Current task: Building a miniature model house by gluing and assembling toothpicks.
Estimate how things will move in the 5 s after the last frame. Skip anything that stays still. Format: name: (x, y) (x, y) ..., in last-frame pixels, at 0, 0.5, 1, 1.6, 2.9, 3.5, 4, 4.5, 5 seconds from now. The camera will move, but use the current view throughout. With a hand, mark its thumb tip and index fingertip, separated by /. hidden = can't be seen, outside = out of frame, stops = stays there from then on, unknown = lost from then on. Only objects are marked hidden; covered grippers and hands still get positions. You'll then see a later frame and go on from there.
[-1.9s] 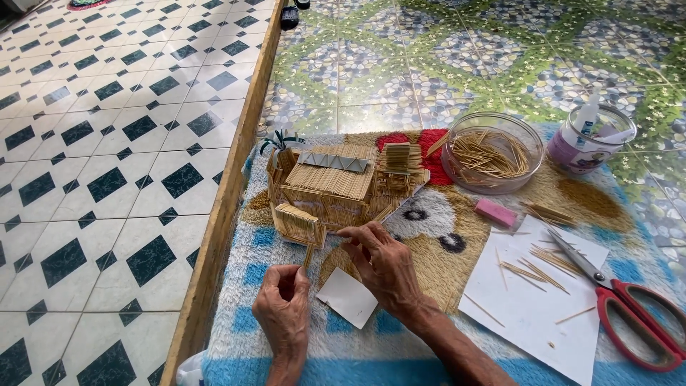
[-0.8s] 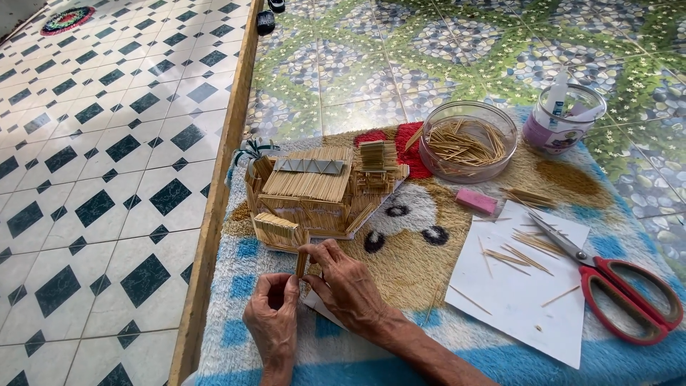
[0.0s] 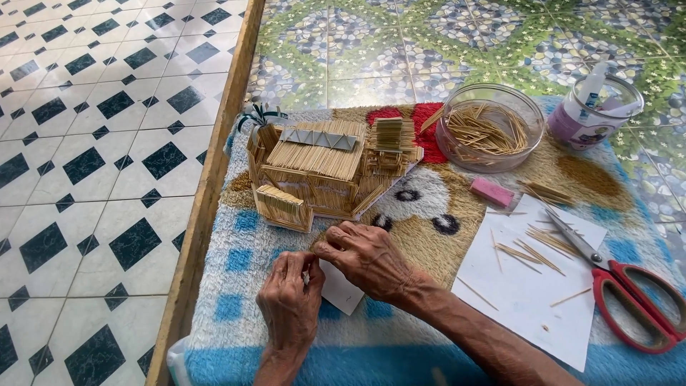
narrow toothpick strip: (319, 245) (324, 224) (375, 281) (360, 289) hidden (356, 280) stops
wide toothpick panel: (431, 120) (431, 120) (431, 120) (431, 120) (430, 139) (432, 154) (435, 126) (482, 290) (488, 266)
left hand: (313, 264)/(311, 259) (290, 246)/(287, 237) (281, 253)/(283, 246) (265, 251)/(267, 241) unknown
right hand: (325, 252)/(321, 249) (335, 220)/(333, 218) (382, 278)/(393, 279) (362, 278)/(359, 283) (429, 130)/(422, 121) (415, 148)/(432, 127) (424, 115)/(433, 109) (472, 272)/(473, 267) (653, 287)/(648, 276)

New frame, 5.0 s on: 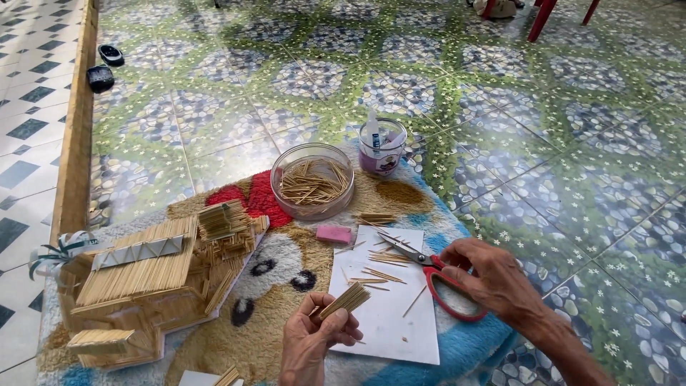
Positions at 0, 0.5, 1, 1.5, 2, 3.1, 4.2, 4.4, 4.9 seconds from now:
wide toothpick panel: (343, 302) (341, 241) (335, 245) (341, 254) (350, 263) (355, 266) (353, 270) (354, 269) (349, 265)
red-handled scissors: (432, 266) (430, 263) (429, 269) (401, 264) (398, 267) (400, 282) stops
left hand: (346, 314)/(337, 304) (341, 252)/(346, 244) (340, 253)/(337, 244) (350, 262)/(349, 252) (356, 270)/(359, 263) (360, 271)/(364, 280) stops
right hand: (442, 275)/(439, 266) (451, 288)/(452, 267) (426, 295)/(434, 269) (395, 305)/(406, 253) (393, 310)/(400, 256) (396, 302)/(400, 285) (381, 306)/(398, 283) (382, 306)/(398, 284) (386, 310)/(401, 281)

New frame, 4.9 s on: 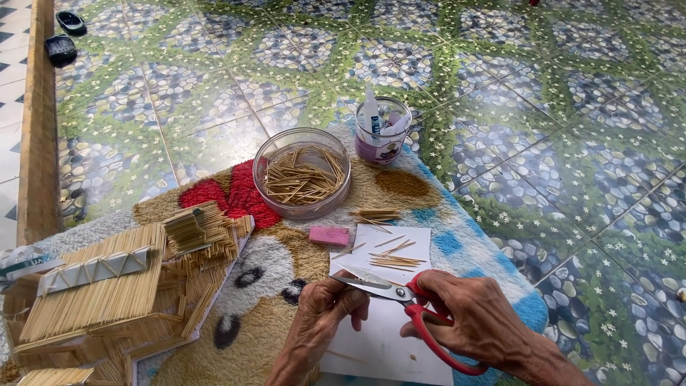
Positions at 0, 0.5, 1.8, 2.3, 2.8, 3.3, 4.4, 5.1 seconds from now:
wide toothpick panel: (354, 282) (363, 290) (293, 256) (300, 250) (301, 250) (313, 258) (303, 254) (308, 256)
red-handled scissors: (411, 296) (404, 292) (452, 257) stops
pink sanding block: (329, 235) (329, 235) (323, 234) (307, 216) (310, 214) (308, 237) (312, 227) (317, 231)
left hand: (366, 297)/(371, 301) (372, 299)/(375, 302) (304, 258)/(306, 250) (309, 254)/(312, 244) (309, 253)/(318, 246) (323, 264)/(323, 249) (310, 257)/(319, 249) (319, 259)/(324, 253)
right hand: (399, 340)/(415, 302) (396, 329)/(418, 302) (322, 245)/(330, 230) (314, 230)/(297, 221) (317, 230)/(301, 220) (319, 240)/(307, 231) (318, 238)/(306, 230) (327, 239)/(318, 222)

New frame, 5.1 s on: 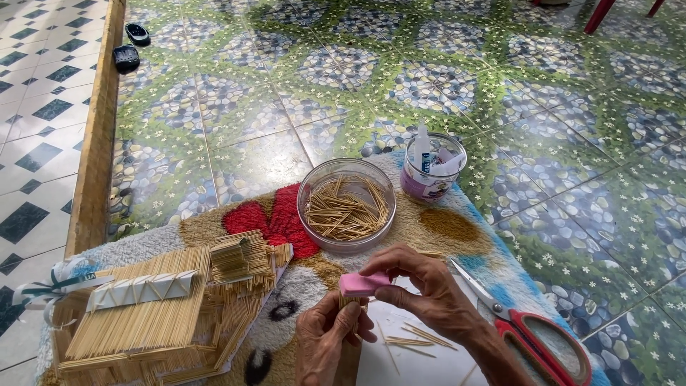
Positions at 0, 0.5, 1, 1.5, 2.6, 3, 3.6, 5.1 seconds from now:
pink sanding block: (363, 284) (372, 259) (360, 270) (352, 278) (361, 271) stops
right hand: (375, 295)/(366, 276) (378, 279)/(371, 259) (366, 284)/(362, 269) (361, 292)/(355, 275) (364, 291)/(360, 265) (359, 295)/(357, 266) (364, 292)/(361, 265) (374, 286)/(367, 263)

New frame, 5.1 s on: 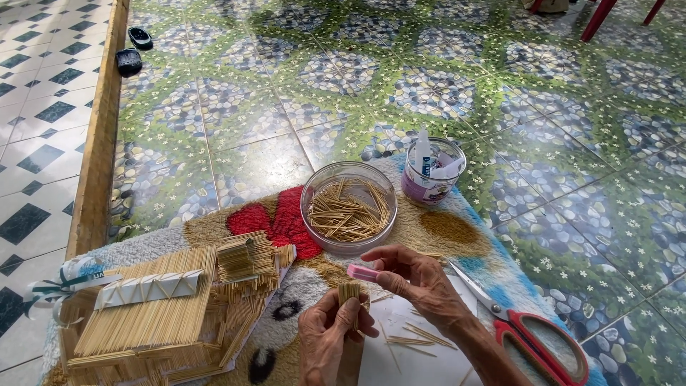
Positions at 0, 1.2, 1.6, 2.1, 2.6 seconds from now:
left hand: (358, 301)/(365, 297) (362, 305)/(366, 300) (364, 306)/(367, 302) (364, 305)/(369, 305) (371, 309)/(373, 302)
right hand: (377, 283)/(370, 262) (367, 298)/(367, 292) (367, 299)/(369, 293) (367, 299)/(369, 296) (366, 296)/(366, 290)

